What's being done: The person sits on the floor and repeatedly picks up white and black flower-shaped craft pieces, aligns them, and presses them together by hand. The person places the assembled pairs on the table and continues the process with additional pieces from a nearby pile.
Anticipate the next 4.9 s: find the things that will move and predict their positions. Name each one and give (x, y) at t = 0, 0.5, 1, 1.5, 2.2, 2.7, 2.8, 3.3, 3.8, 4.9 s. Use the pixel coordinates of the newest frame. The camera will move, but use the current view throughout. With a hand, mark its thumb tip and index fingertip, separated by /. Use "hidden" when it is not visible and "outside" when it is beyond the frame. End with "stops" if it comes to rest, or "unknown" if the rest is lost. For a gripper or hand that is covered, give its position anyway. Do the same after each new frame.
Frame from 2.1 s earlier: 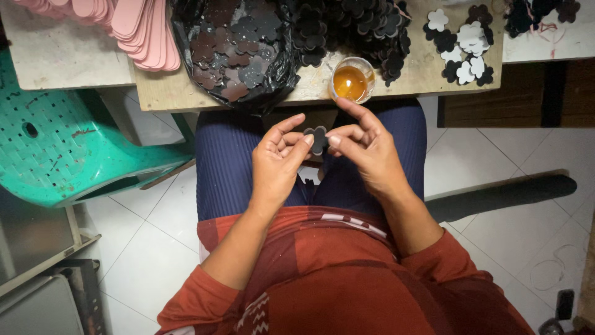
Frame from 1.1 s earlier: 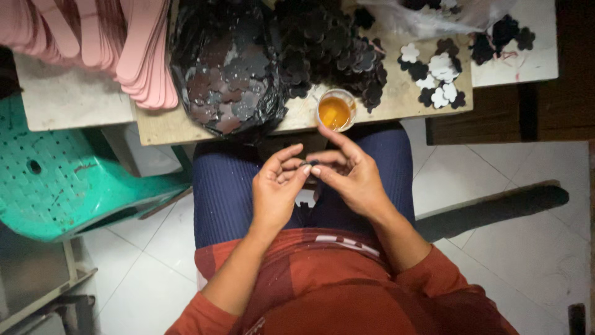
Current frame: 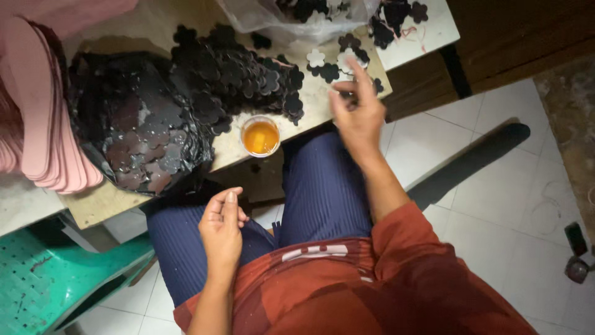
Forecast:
white flower cutout: (365, 85) (365, 85) (365, 79) (400, 17) stops
white and black flower cutout: (357, 93) (357, 93) (357, 93) (357, 93) (361, 92) (280, 196) (277, 214) (282, 215) (291, 197) (297, 214)
left hand: (232, 194)/(240, 190) (244, 195)/(248, 188) (248, 195)/(252, 189) (246, 194)/(250, 187) (246, 194)/(252, 186) (261, 213)/(259, 197) (275, 215)/(273, 202) (277, 205)/(280, 196) (285, 195)/(285, 186) (293, 216)/(290, 216)
right hand: (333, 93)/(352, 58) (363, 91)/(393, 51) (365, 82)/(395, 43) (377, 60)/(407, 18) (362, 88)/(376, 51) (291, 189)/(297, 144) (281, 207)/(283, 164) (285, 205)/(289, 165) (295, 190)/(299, 152) (320, 163)/(315, 136)

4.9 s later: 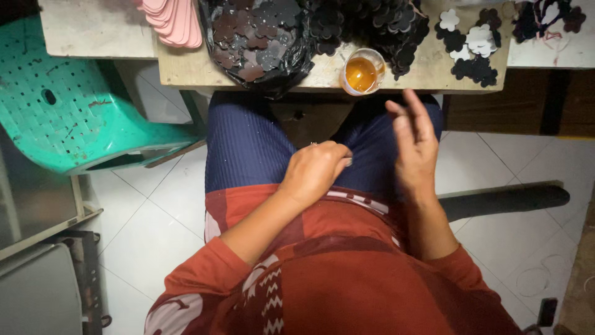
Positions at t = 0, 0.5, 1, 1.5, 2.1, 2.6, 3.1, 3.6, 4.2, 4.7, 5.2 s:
white and black flower cutout: (348, 160) (337, 134) (322, 116) (326, 110) (312, 104) (339, 113) (342, 118) (347, 125) (360, 109) (350, 111) (341, 109)
left hand: (345, 160)/(342, 159) (330, 131)/(333, 126) (327, 127)/(323, 104) (326, 116)/(322, 100) (310, 104)/(300, 80) (329, 108)/(326, 73) (330, 113)/(327, 69) (331, 115)/(328, 77) outside (228, 1)/outside outside
right hand: (401, 119)/(406, 94) (382, 126)/(370, 111) (347, 94)/(361, 70) (352, 95)/(370, 73) (356, 113)/(371, 107) (366, 135)/(353, 116) (367, 131)/(353, 111) (378, 121)/(390, 93) (377, 118)/(400, 80) (365, 118)/(381, 82) (355, 115)/(368, 81)

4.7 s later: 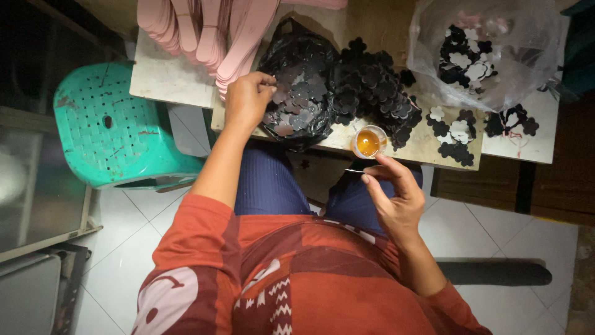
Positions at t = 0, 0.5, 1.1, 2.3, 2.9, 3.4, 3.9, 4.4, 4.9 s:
white and black flower cutout: (355, 171) (348, 169) (355, 172) (355, 173) (350, 170) (344, 175) (340, 190) (335, 193) (333, 203)
dark brown flower cutout: hidden hidden hidden hidden (279, 102) (328, 176) (331, 188) (331, 191) (331, 198)
left hand: (277, 84)/(275, 74) (277, 83)/(275, 74) (290, 79)/(279, 78) (291, 86)/(286, 67) (284, 101)/(279, 95) (320, 174)/(326, 167) (314, 173)/(330, 172) (318, 176)/(332, 174) (320, 179)/(331, 179)
right hand: (366, 178)/(380, 155) (359, 175)/(371, 153) (366, 179)/(378, 158) (365, 181)/(377, 161) (361, 178)/(372, 158) (357, 181)/(362, 158) (356, 192)/(360, 162) (350, 193)/(353, 163) (346, 201)/(348, 165)

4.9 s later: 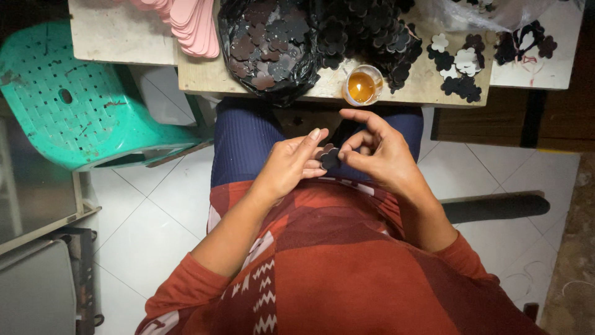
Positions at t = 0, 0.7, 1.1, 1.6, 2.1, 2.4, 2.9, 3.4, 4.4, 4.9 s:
white and black flower cutout: (330, 159) (328, 160) (330, 154) (330, 146) (334, 147) (330, 145) (336, 137) (336, 137) (331, 141) (409, 66)
dark brown flower cutout: (327, 154) (326, 156) (328, 152) (329, 145) (332, 147) (329, 145) (335, 137) (335, 137) (330, 141) (408, 66)
left hand: (313, 134)/(326, 133) (318, 137)/(329, 134) (330, 159)/(329, 131) (327, 150)/(326, 121) (326, 145)/(319, 113) (319, 138)/(311, 112) (327, 142)/(322, 125) (328, 143)/(325, 127) (332, 149)/(328, 122) (318, 142)/(317, 123)
right hand: (345, 155)/(344, 115) (343, 155)/(344, 113) (342, 153)/(345, 113) (345, 149)/(353, 109) (347, 145)/(352, 108) (343, 146)/(350, 109) (346, 141)/(356, 104) (342, 146)/(353, 103) (344, 141)/(347, 108) (409, 70)/(441, 44)

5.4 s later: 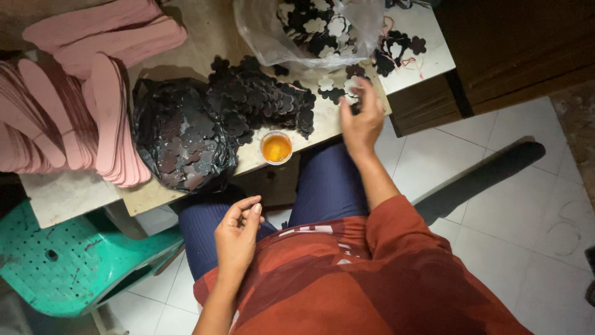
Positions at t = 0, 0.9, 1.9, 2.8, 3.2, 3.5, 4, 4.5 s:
white flower cutout: hidden hidden (286, 197) (261, 201) (263, 194) (266, 191) (268, 187) (270, 185)
left hand: (259, 207)/(259, 200) (278, 205)/(278, 196) (282, 197)/(282, 189) (255, 201)/(256, 187) (259, 193)/(259, 181) (262, 190)/(263, 177) (263, 186)/(265, 175) (261, 189)/(261, 168)
right hand: (340, 95)/(361, 67) (364, 83)/(407, 40) (305, 171)/(305, 149) (269, 168)/(275, 147) (284, 179)/(288, 155) (287, 178)/(287, 157) (291, 179)/(291, 161) (310, 195)/(298, 193)

